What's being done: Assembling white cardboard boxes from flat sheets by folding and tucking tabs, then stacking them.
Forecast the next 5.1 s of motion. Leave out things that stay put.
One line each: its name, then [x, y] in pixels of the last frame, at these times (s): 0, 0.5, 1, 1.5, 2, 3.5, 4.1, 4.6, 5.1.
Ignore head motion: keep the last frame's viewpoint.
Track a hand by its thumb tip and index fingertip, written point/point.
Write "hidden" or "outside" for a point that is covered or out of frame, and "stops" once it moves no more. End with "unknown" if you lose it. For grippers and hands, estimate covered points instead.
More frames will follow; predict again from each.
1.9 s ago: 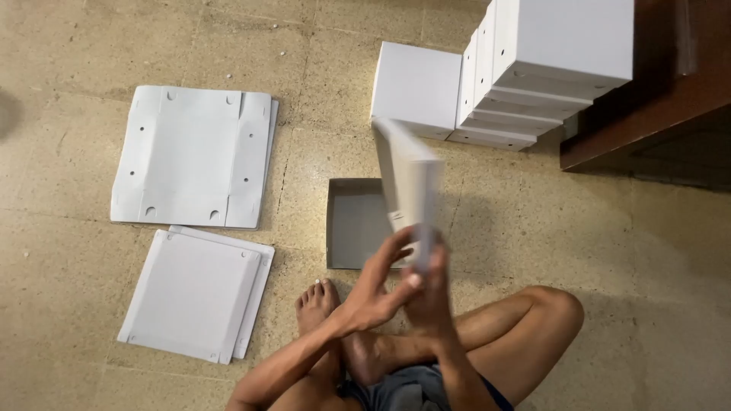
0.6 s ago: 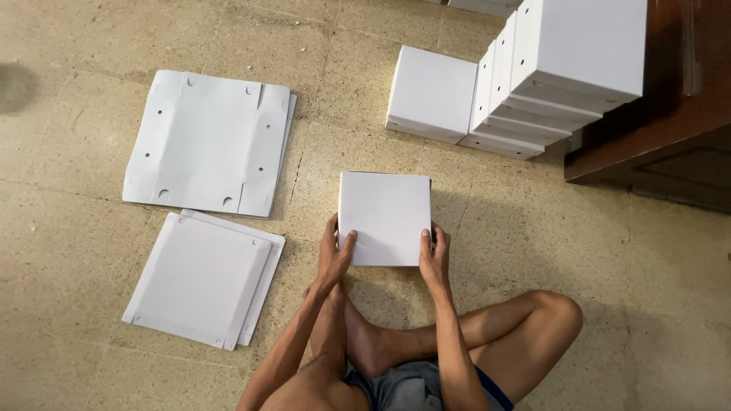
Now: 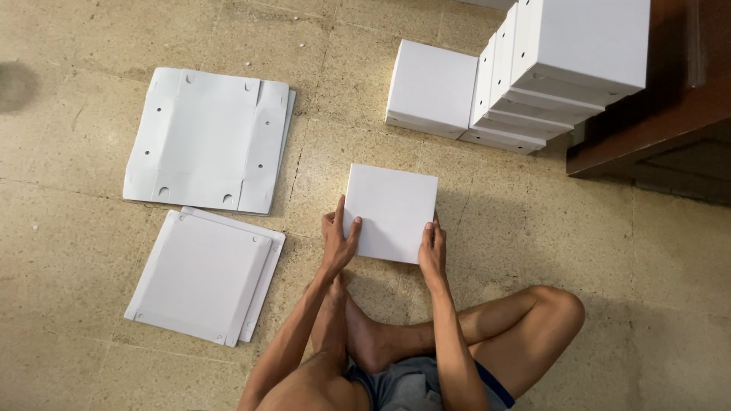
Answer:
white cardboard box lid: [389, 213] [391, 208] [389, 214] [371, 234] [371, 236] [363, 235] [361, 232] [356, 228] [364, 226]
left hand: [360, 220]/[345, 199] [365, 216]/[347, 198] [372, 175]/[363, 166] [363, 186]/[356, 187] [369, 189]/[366, 184] [368, 192]/[362, 191] [356, 180]/[348, 182] [352, 177]/[346, 168] [353, 226]/[354, 196]
right hand: [427, 224]/[431, 219] [430, 219]/[431, 211] [424, 181]/[424, 182] [412, 194]/[413, 204] [411, 205]/[421, 203] [408, 195]/[411, 185] [407, 197]/[402, 194] [408, 199]/[409, 195] [377, 222]/[394, 201]

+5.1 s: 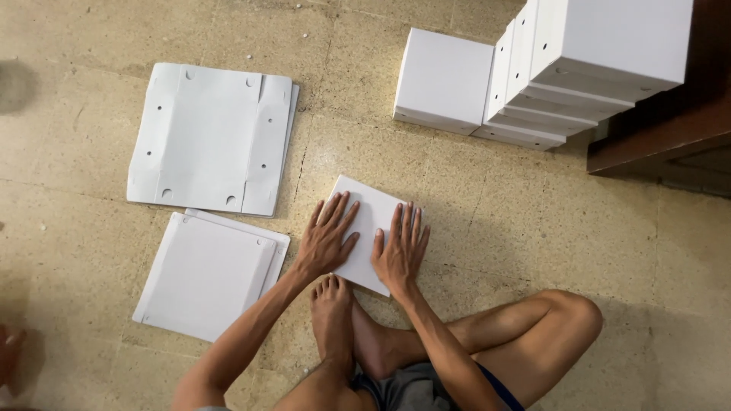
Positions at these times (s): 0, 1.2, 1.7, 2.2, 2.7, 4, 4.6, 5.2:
white cardboard box lid: [368, 234] [400, 214] [403, 218] [403, 230] [413, 173] [445, 68] [451, 64] [451, 64]
left hand: [357, 234]/[358, 202] [385, 194]/[389, 168] [365, 198]/[364, 177] [360, 250]/[356, 227] [366, 189]/[362, 170] [408, 61]/[403, 51] [375, 90]/[371, 78] [262, 144]/[230, 122]
right hand: [382, 230]/[400, 207] [416, 205]/[431, 179] [449, 216]/[456, 196] [435, 267]/[442, 253] [456, 210]/[456, 195] [482, 109]/[473, 120] [469, 121]/[478, 127] [257, 97]/[271, 66]

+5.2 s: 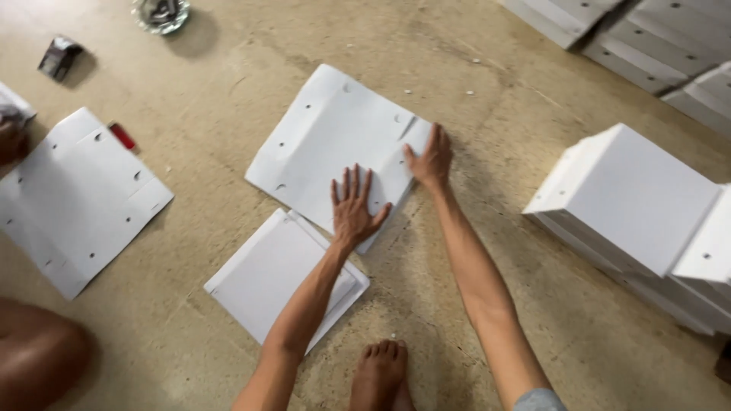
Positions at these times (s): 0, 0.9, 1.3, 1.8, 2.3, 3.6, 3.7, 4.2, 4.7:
foldable die-cut cardboard sheet: [339, 154] [348, 158] [350, 156] [346, 155] [346, 156] [294, 76] [339, 87] [390, 332] [415, 313]
left hand: [390, 205]/[370, 171] [393, 207]/[375, 172] [404, 213]/[386, 172] [437, 164]/[418, 127] [433, 151]/[420, 130] [264, 1]/[272, 3] [297, 54]/[324, 42] [452, 290]/[476, 297] [482, 313]/[490, 316]
right hand: [404, 147]/[433, 123] [418, 126]/[434, 123] [446, 137]/[439, 139] [441, 143]/[439, 141] [446, 143]/[440, 142] [487, 214]/[513, 209] [495, 232]/[523, 223] outside/[555, 409] [457, 392]/[471, 380]

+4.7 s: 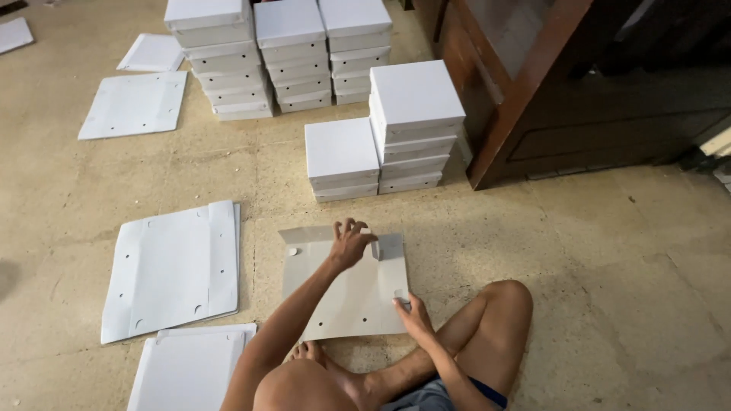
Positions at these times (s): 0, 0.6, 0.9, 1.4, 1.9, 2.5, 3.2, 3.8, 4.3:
foldable die-cut cardboard sheet: [346, 283] [362, 267] [365, 264] [361, 258] [360, 257] [353, 247] [354, 248] [355, 248] [355, 236]
left hand: [370, 240]/[377, 240] [392, 233]/[388, 228] [397, 234]/[398, 227] [402, 229]/[400, 229] [404, 229]/[404, 228] [401, 225]/[406, 217] [417, 303]/[394, 281] [391, 279]/[384, 291] [399, 261]/[399, 262]
right hand: [392, 299]/[404, 294] [415, 280]/[421, 285] [421, 234]/[422, 238] [412, 220]/[410, 224] [411, 220]/[409, 225] [407, 217]/[403, 224] [399, 266]/[413, 269] [410, 264]/[412, 275] [407, 268]/[403, 275]

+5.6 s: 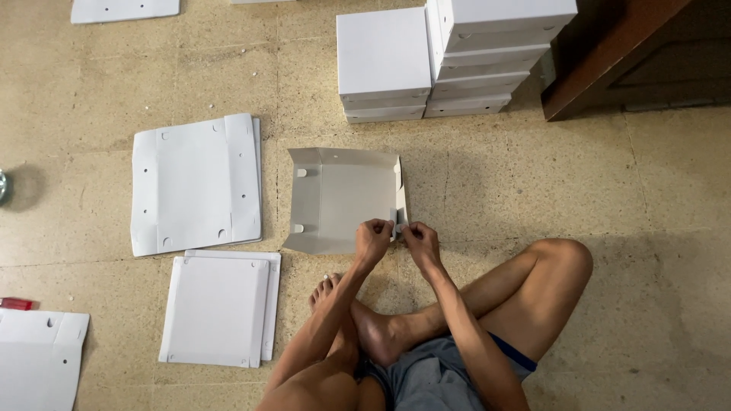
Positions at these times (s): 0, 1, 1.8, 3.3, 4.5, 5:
foldable die-cut cardboard sheet: [346, 202] [346, 204] [344, 211] [365, 200] [358, 224] [361, 226]
left hand: [390, 224]/[392, 231] [389, 225]/[393, 235] [394, 230]/[398, 224] [324, 169]/[331, 152] [351, 193]/[370, 173] [366, 205]/[386, 181]
right hand: [401, 228]/[401, 237] [401, 230]/[402, 239] [402, 228]/[403, 241] [418, 170]/[423, 165] [407, 181]/[404, 185] [407, 180]/[406, 193]

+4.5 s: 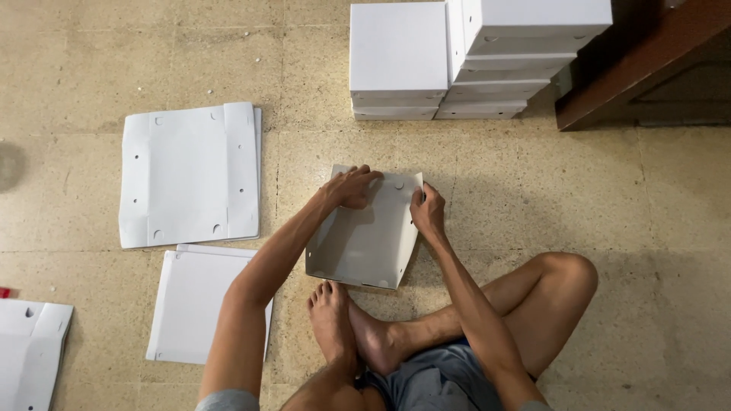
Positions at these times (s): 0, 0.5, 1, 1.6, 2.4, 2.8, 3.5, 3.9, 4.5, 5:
foldable die-cut cardboard sheet: [365, 231] [367, 232] [358, 230] [347, 232] [358, 232] [354, 224] [350, 223] [347, 224] [347, 216] [348, 215]
left hand: [359, 198]/[379, 177] [372, 210]/[395, 187] [343, 176]/[344, 188] [340, 177]/[336, 187] [395, 168]/[373, 163] [407, 178]/[393, 186] [399, 249]/[394, 238] [378, 276]/[373, 270] [375, 254]/[374, 260] [378, 254]/[376, 260]
right hand: [420, 190]/[415, 194] [420, 189]/[418, 203] [401, 195]/[397, 201] [383, 200]/[393, 205] [408, 221]/[407, 218] [406, 240]/[405, 235] [401, 246]/[398, 240] [400, 248]/[400, 244] [390, 254]/[394, 264] [388, 251]/[393, 261]

